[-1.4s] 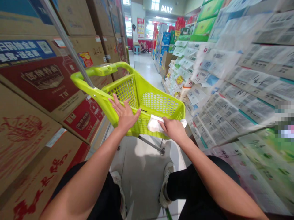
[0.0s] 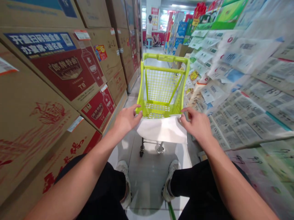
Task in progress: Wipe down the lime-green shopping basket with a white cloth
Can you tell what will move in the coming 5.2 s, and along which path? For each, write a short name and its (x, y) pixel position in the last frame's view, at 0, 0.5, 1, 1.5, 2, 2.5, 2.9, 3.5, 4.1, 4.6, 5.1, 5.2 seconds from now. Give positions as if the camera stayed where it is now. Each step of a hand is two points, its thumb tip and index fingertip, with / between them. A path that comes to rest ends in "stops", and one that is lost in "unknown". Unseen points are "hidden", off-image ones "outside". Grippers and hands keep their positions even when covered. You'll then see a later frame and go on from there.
lime-green wheeled shopping basket: (162, 95) (165, 95) (167, 97) (174, 100) (166, 97) (166, 98) (170, 99) (169, 97) (167, 96) (164, 98) stops
white cloth: (162, 130) (156, 126) (159, 130) (173, 134) (158, 131) (156, 131) (172, 139) (163, 135) (161, 133) (157, 132) (156, 135) (155, 135)
left hand: (141, 112)/(141, 108) (141, 109)/(142, 101) (142, 113)/(147, 105) (150, 117)/(155, 108) (138, 111)/(142, 102) (138, 114)/(142, 105) (148, 122)/(148, 108) (144, 118)/(145, 105) (145, 117)/(147, 103) (139, 115)/(143, 101) (136, 117)/(143, 103) (132, 114)/(140, 101)
right hand: (183, 115)/(182, 111) (142, 126)/(147, 123) (147, 127)/(152, 126) (147, 127)/(151, 126) (147, 130)/(153, 131) (145, 129)/(150, 130) (144, 130)/(148, 130) (146, 130)/(151, 130) (145, 130)/(151, 130) (146, 131)/(152, 131) (145, 132)/(151, 132) (149, 133)/(154, 133)

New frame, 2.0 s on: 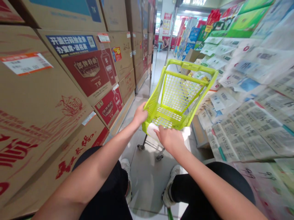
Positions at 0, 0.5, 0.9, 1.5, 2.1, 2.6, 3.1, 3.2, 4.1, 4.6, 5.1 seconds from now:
white cloth: (166, 133) (165, 133) (181, 142) (172, 137) (169, 136) (165, 135) (165, 137) (164, 137) (181, 145) (167, 135) (172, 140)
left hand: (149, 112)/(152, 104) (148, 115)/(153, 106) (158, 123)/(158, 110) (154, 119)/(156, 106) (155, 118)/(157, 105) (150, 116)/(153, 103) (146, 117)/(153, 105) (143, 114)/(151, 103) (172, 148)/(172, 138) (155, 131)/(153, 127) (157, 132)/(161, 133)
right hand: (156, 131)/(162, 133) (154, 130)/(159, 131) (153, 131)/(156, 132) (155, 131)/(159, 132) (155, 131)/(159, 131) (155, 132)/(160, 133) (155, 133)/(160, 134) (158, 135)/(163, 135) (178, 126)/(182, 128) (176, 124)/(179, 111) (177, 123)/(183, 121)

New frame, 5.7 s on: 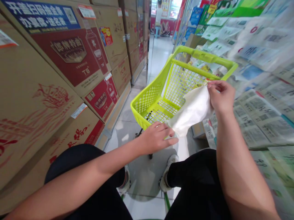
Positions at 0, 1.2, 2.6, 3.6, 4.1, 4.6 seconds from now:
lime-green wheeled shopping basket: (175, 95) (171, 94) (169, 88) (177, 93) (182, 93) (182, 92)
white cloth: (192, 111) (189, 102) (166, 106) (165, 107) (166, 108) (188, 104)
left hand: (171, 140)/(177, 139) (161, 129)/(153, 125) (137, 116)/(134, 112) (142, 110)/(140, 108) (145, 112)/(143, 110) (145, 110)/(142, 110)
right hand: (206, 86)/(205, 86) (174, 109)/(175, 114) (150, 114)/(148, 106) (174, 96)/(175, 101) (155, 108)/(153, 101) (178, 97)/(179, 101)

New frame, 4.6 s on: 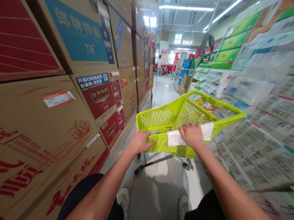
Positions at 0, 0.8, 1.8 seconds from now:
white cloth: (189, 134) (171, 139) (197, 130)
left hand: (152, 140)/(148, 139) (154, 133)/(151, 139) (152, 132)/(148, 140)
right hand: (179, 128)/(181, 131) (159, 142)/(159, 133) (188, 126)/(187, 128)

